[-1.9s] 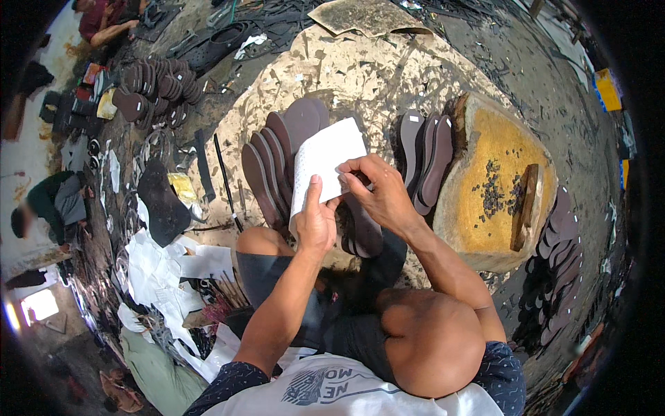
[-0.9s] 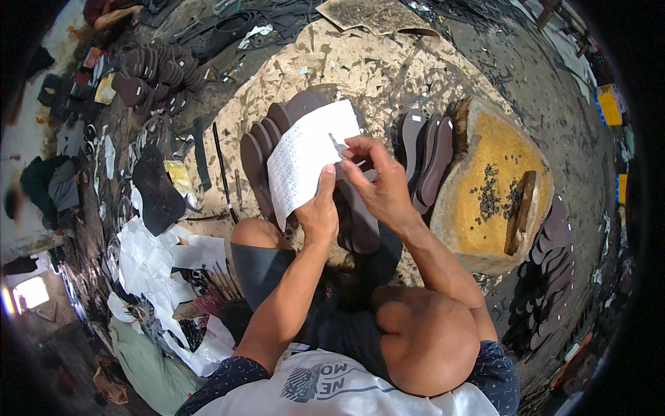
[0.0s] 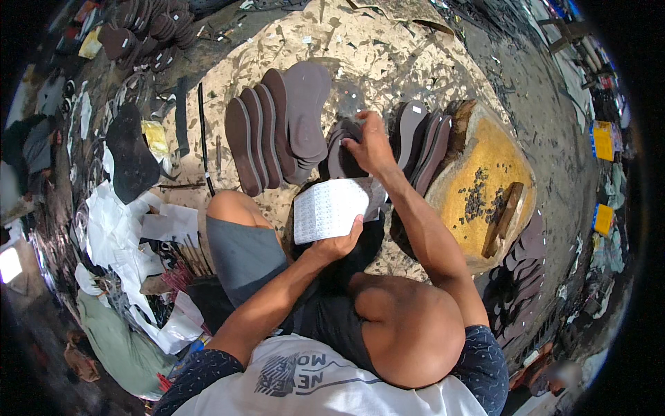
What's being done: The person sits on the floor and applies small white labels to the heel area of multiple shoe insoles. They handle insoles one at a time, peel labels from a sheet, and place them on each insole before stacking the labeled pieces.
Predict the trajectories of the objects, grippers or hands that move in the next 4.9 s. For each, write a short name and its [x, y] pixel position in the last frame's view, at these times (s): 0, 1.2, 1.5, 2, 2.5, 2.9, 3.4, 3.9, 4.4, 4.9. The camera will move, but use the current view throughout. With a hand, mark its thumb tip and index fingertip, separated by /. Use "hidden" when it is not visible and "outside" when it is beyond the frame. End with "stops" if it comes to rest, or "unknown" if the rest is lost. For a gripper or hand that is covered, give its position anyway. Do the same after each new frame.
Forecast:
white label sheet: [328, 210] [336, 136] [324, 138] [301, 137] [304, 135] [335, 200] [340, 209] [330, 187] [399, 127] [413, 50]
stack of brown insoles: [421, 144] [421, 144] [421, 144] [421, 144] [421, 144] [421, 144] [421, 144] [421, 144] [419, 168] [428, 96]
brown insole: [348, 158] [447, 156] [446, 151] [446, 151] [446, 151] [446, 151] [446, 151] [446, 151] hidden hidden
brown insole: hidden [355, 198] [355, 198] [355, 198] [355, 198] [355, 198] [355, 198] [363, 151] hidden hidden
left hand: [358, 221]/[355, 204] [324, 157]/[325, 145] [331, 149]/[329, 133] [337, 150]/[323, 134] [329, 145]/[314, 132] [361, 214]/[358, 203] [354, 219]/[350, 202] [337, 195]/[338, 185] [392, 129]/[394, 130] [401, 56]/[399, 60]
right hand: [351, 137]/[365, 114] [454, 128]/[462, 113] [353, 147]/[352, 138] [351, 142]/[353, 136] [347, 146]/[360, 114] [358, 124]/[371, 106] [358, 121]/[365, 122] [357, 138]/[365, 122] [439, 154]/[451, 143] [442, 89]/[462, 80]

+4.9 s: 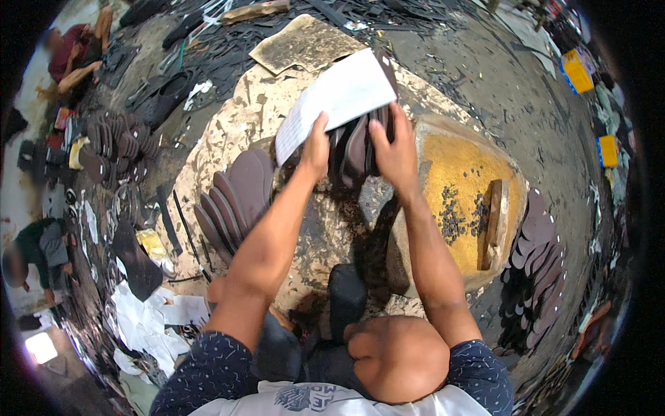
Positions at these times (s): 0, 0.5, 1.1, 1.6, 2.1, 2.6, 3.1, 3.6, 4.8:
white label sheet: [335, 100] [164, 210] [218, 222] [237, 225] [258, 215] [212, 227] [213, 243] [219, 239] [276, 303]
stack of brown insoles: [357, 146] [357, 116] stops
stack of brown insoles: [235, 200] [235, 200] [247, 222] [264, 246] [285, 255] [217, 249] stops
left hand: [321, 115]/[328, 114] [167, 233]/[173, 220] [212, 226]/[226, 217] [232, 236]/[245, 226] [245, 230]/[252, 217] [220, 236]/[222, 221] [248, 242]/[235, 228] [243, 238]/[234, 225] [300, 316]/[290, 304]
right hand: [372, 129]/[393, 108] [275, 175]/[287, 171] [248, 220]/[278, 187] [269, 243]/[291, 204] [300, 216]/[304, 205] [289, 224]/[307, 195] [253, 237]/[257, 227] [256, 237]/[248, 208] [276, 192]/[287, 195]

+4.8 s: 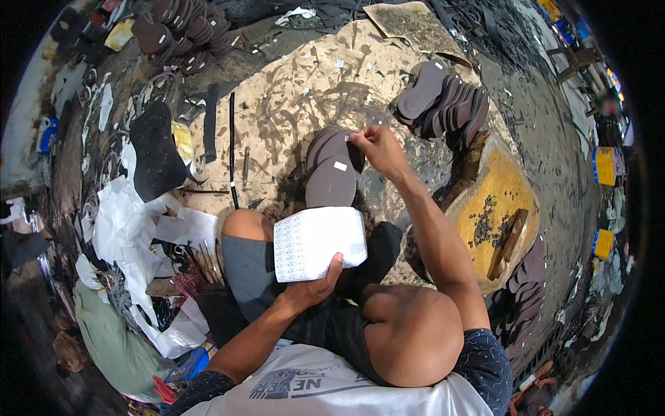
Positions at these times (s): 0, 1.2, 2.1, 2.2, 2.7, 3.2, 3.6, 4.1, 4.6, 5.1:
white label sheet: [319, 243] [290, 158] [340, 203] [343, 205] [341, 224] [334, 195] [298, 156] [296, 151] [293, 146] [329, 195]
brown insole: hidden hidden [316, 163] [316, 163] [316, 163] [373, 148] [400, 171] stops
left hand: [340, 265]/[335, 248] [321, 168]/[309, 154] [346, 222]/[343, 213] [348, 220]/[346, 211] [349, 245]/[345, 237] [332, 212]/[334, 198] [317, 167]/[307, 151] [325, 168]/[315, 155] [322, 161]/[306, 146] [337, 211]/[338, 202]
right hand: [352, 134]/[359, 142] [338, 163]/[342, 158] [354, 125]/[365, 107] [336, 133]/[344, 114] [331, 137]/[338, 139] [380, 137]/[382, 120] [339, 162]/[339, 155] [338, 160]/[343, 154] [337, 161]/[344, 134] [351, 127]/[357, 111]

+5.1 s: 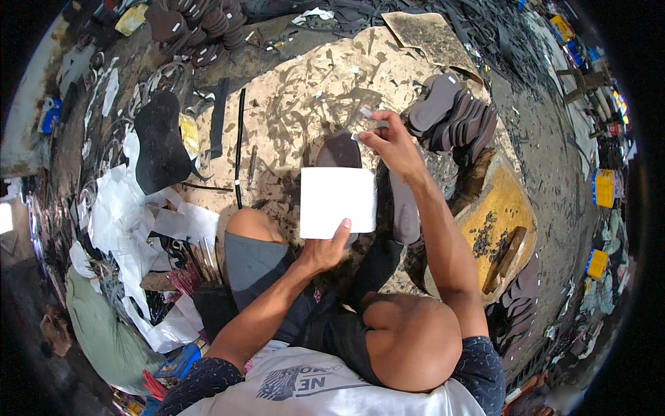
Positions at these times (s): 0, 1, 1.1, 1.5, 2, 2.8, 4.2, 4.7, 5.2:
white label sheet: [338, 202] [350, 210] [347, 199] [314, 157] [314, 149] [313, 154] [348, 211] [319, 212] [280, 166]
brown insole: [339, 154] [342, 163] [347, 149] [416, 183] [416, 183] [416, 183] [416, 183] [416, 183] hidden
brown insole: hidden hidden hidden [356, 214] [356, 214] [356, 214] [356, 214] [352, 165] [404, 185]
left hand: [344, 218]/[345, 209] [351, 235]/[346, 222] [347, 221]/[346, 209] [313, 172]/[312, 164] [333, 173]/[325, 160] [324, 170]/[324, 159] [349, 233]/[347, 221] [284, 225]/[293, 205] [241, 186]/[243, 174]
right hand: [365, 135]/[372, 120] [353, 140]/[360, 130] [357, 145]/[363, 132] [418, 150]/[424, 134] [343, 167]/[349, 158] [353, 153]/[367, 132] [355, 156]/[359, 148] [362, 158]/[370, 142] [416, 148]/[418, 134]

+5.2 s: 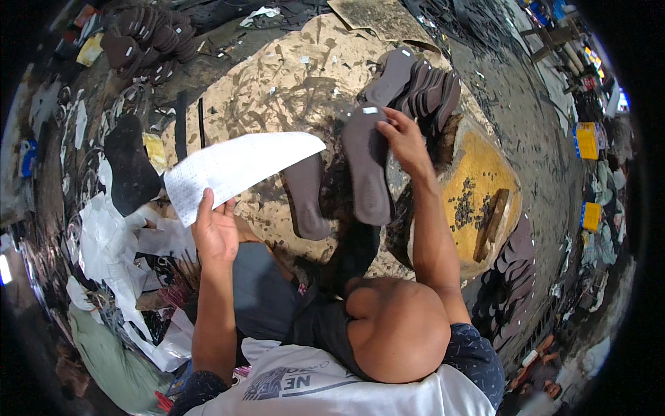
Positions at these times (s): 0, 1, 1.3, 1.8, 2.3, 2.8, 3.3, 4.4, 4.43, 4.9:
white label sheet: [239, 166] [244, 151] [249, 145] [216, 165] hidden hidden hidden hidden hidden hidden
brown insole: [367, 164] [381, 156] [381, 156] [381, 156] [381, 156] [381, 156] [381, 156] hidden hidden hidden
brown insole: [306, 196] [306, 196] [306, 196] [306, 196] [306, 196] [265, 188] [344, 169] hidden hidden hidden
brown insole: hidden hidden hidden hidden hidden [306, 198] [350, 178] hidden hidden hidden
stack of brown insoles: hidden hidden hidden hidden hidden hidden hidden [296, 159] [307, 155] [334, 154]
left hand: [204, 192]/[205, 180] [270, 165]/[272, 159] [268, 157]/[271, 151] [182, 199]/[184, 190] [256, 223]/[235, 200] [291, 209]/[266, 185] [338, 174]/[312, 152] [326, 185]/[306, 125] [326, 185]/[305, 124] [315, 194]/[315, 130]
right hand: [375, 126]/[376, 112] [282, 159]/[286, 151] [285, 156]/[285, 131] [316, 121]/[325, 106] [323, 144]/[325, 126] [304, 148]/[316, 149] [347, 139]/[361, 108] [427, 90]/[417, 69] [437, 80]/[425, 56] [408, 127]/[412, 112]

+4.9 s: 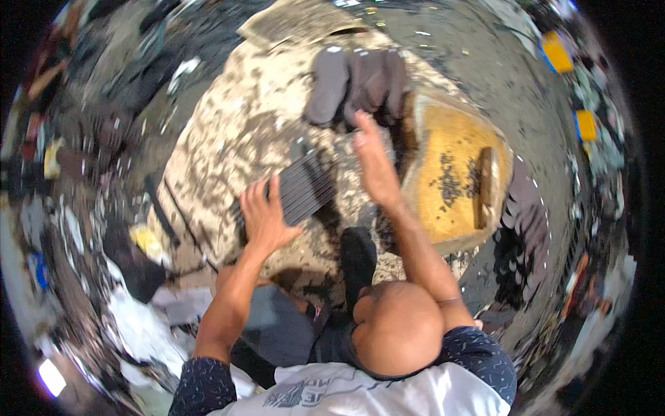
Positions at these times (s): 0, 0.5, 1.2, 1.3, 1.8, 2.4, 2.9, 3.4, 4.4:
stack of brown insoles: [299, 189] [310, 229] [328, 257] [342, 266] [361, 269] [371, 286] stops
cream sole template: hidden [471, 339] [471, 339] [471, 339] [471, 339] [471, 339] [469, 338] [438, 379] [423, 379]
tan sole template: hidden hidden [418, 370] [418, 370] [418, 370] [418, 370] [418, 370] [418, 370] [399, 364]
left hand: [300, 227]/[274, 172] [300, 215]/[294, 175] [277, 202]/[288, 160] [284, 215]/[297, 175] [287, 231]/[298, 193] [253, 191]/[257, 161] [229, 201]/[229, 175] [237, 198]/[240, 175] [222, 201]/[227, 178]
right hand: [356, 141]/[357, 119] [410, 240]/[421, 225] [440, 288]/[440, 286] [432, 273]/[433, 271] [403, 339]/[414, 344] [413, 360]/[406, 358] [450, 318]/[445, 321] [406, 367]/[404, 369] [406, 356]/[406, 359]

